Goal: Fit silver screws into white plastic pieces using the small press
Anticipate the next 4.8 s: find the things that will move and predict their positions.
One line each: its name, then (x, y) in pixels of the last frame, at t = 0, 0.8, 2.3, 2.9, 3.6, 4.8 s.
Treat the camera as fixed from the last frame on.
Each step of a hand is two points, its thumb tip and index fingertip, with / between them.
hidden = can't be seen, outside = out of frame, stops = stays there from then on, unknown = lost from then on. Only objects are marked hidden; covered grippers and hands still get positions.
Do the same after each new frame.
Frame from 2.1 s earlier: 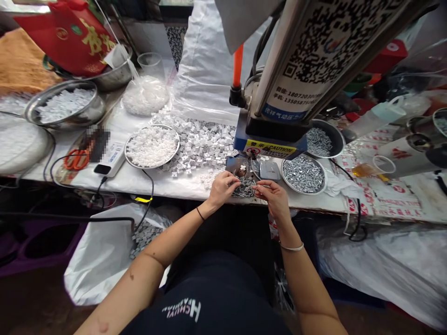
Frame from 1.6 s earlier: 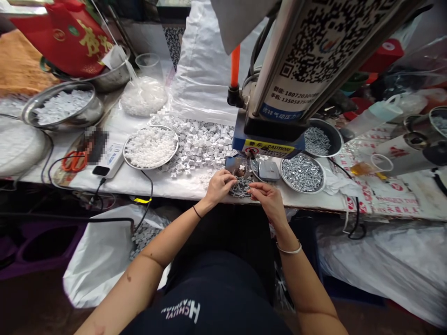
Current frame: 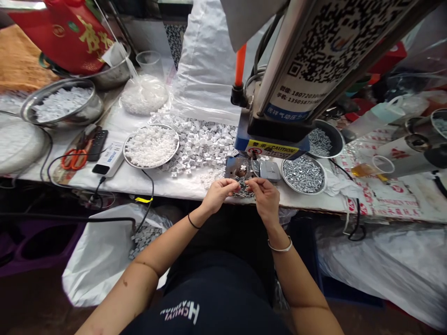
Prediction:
white plastic piece: hidden hidden (235, 191) (244, 163) stops
left hand: (239, 184)/(238, 187) (240, 185)/(241, 188) (237, 187)/(239, 175) (244, 172)/(244, 159) (245, 167)/(246, 161) (246, 172)/(247, 159)
right hand: (248, 181)/(246, 182) (240, 186)/(237, 182) (239, 195)/(234, 189) (248, 163)/(246, 163) (245, 169)/(242, 163) (248, 167)/(239, 167)

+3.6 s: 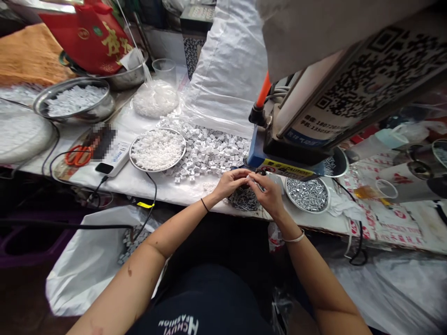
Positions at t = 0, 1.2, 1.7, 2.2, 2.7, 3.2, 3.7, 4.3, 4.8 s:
silver screw: hidden hidden hidden hidden hidden (282, 194) (244, 195) (243, 194) (248, 193)
left hand: (251, 179)/(252, 173) (251, 185)/(253, 172) (252, 182)/(252, 176) (248, 173)/(248, 175) (251, 176)/(249, 172) (242, 193)/(241, 194) (243, 191)/(243, 194) (242, 190)/(242, 194) (243, 192)/(241, 190)
right hand: (251, 181)/(247, 175) (254, 180)/(245, 179) (274, 197)/(269, 184) (293, 189)/(294, 185) (301, 190)/(300, 191) (284, 197)/(283, 193) (246, 196)/(242, 195) (244, 196)/(240, 196) (250, 194)/(249, 187)

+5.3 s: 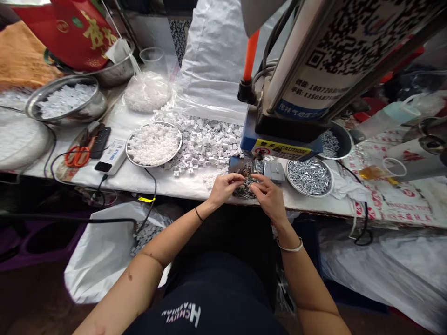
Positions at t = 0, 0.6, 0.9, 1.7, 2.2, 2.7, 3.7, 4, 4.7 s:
white plastic piece: hidden hidden hidden hidden hidden hidden (236, 184) (238, 181) (246, 159)
silver screw: (249, 182) (243, 180) (244, 184) (245, 185) (243, 187) (243, 188) (237, 186) hidden hidden
left hand: (244, 182)/(245, 180) (246, 183)/(245, 175) (230, 167)/(233, 166) (223, 162)/(222, 162) (222, 162)/(223, 164) (221, 162)/(221, 166) (237, 181)/(238, 182) (238, 182)/(239, 185) (243, 158)/(246, 153)
right hand: (251, 185)/(250, 177) (245, 181)/(244, 181) (246, 186)/(243, 184) (247, 189)/(249, 186) (246, 191)/(247, 188) (245, 192)/(246, 189) (241, 187)/(234, 183) (240, 194)/(233, 188) (264, 183)/(264, 178)

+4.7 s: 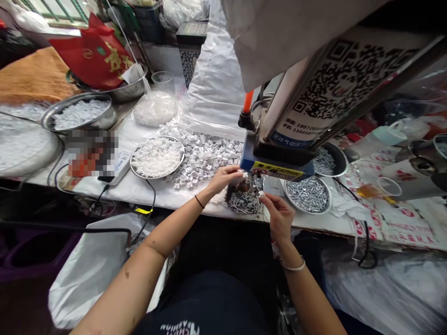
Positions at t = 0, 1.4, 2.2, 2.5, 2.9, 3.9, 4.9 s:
silver screw: hidden hidden hidden hidden hidden (302, 192) (242, 201)
left hand: (242, 173)/(245, 169) (250, 185)/(251, 180) (247, 175)/(247, 176) (245, 174)/(245, 175) (249, 183)/(251, 180) (242, 198)/(243, 201) (242, 200)/(243, 205)
right hand: (262, 198)/(262, 194) (274, 200)/(267, 185) (249, 176)/(246, 177) (250, 175)/(246, 175) (255, 185)/(250, 178) (301, 194)/(301, 195) (241, 203)/(239, 200)

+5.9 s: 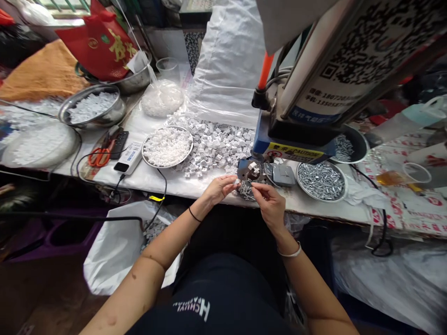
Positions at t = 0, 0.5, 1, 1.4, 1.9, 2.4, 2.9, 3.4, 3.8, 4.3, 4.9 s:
white plastic piece: (237, 181) (245, 188) (259, 173) (258, 166) (256, 167) (259, 168) (259, 168) (257, 164) (258, 165) (259, 172) (261, 175)
left hand: (235, 177)/(235, 177) (246, 186)/(247, 188) (246, 173)/(247, 171) (254, 164)/(258, 162) (259, 171)/(260, 162) (261, 173)/(262, 166) (262, 174)/(260, 168) (256, 160)/(252, 161) (256, 164)/(253, 163) (259, 170)/(257, 169) (253, 190)/(253, 189)
right hand: (254, 190)/(252, 187) (250, 195)/(244, 190) (261, 180)/(258, 175) (262, 168)/(259, 166) (261, 171)/(255, 170) (278, 176)/(271, 166) (278, 182)/(272, 174) (261, 164)/(262, 164) (265, 164)/(268, 167) (262, 175)/(260, 175) (312, 184)/(313, 186)

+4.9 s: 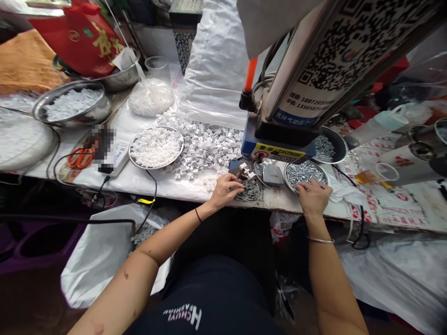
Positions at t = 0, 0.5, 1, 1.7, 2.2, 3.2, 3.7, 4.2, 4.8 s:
white plastic piece: hidden hidden hidden hidden hidden (239, 184) (251, 167) (245, 166) (249, 168)
silver screw: hidden (278, 182) (249, 184) (235, 183) (244, 188) (239, 187) hidden hidden hidden
left hand: (244, 189)/(243, 188) (242, 185)/(242, 189) (245, 184)/(244, 186) (234, 178)/(238, 186) (217, 167)/(218, 163) (237, 186)/(238, 183) (239, 167)/(242, 162) (246, 167)/(249, 162) (250, 172)/(251, 167)
right hand: (299, 183)/(300, 185) (282, 183)/(281, 181) (251, 186)/(250, 183) (239, 188)/(236, 183) (245, 192)/(245, 187) (241, 193)/(236, 185) (255, 169)/(253, 167) (250, 171)/(244, 170) (274, 190)/(268, 176)

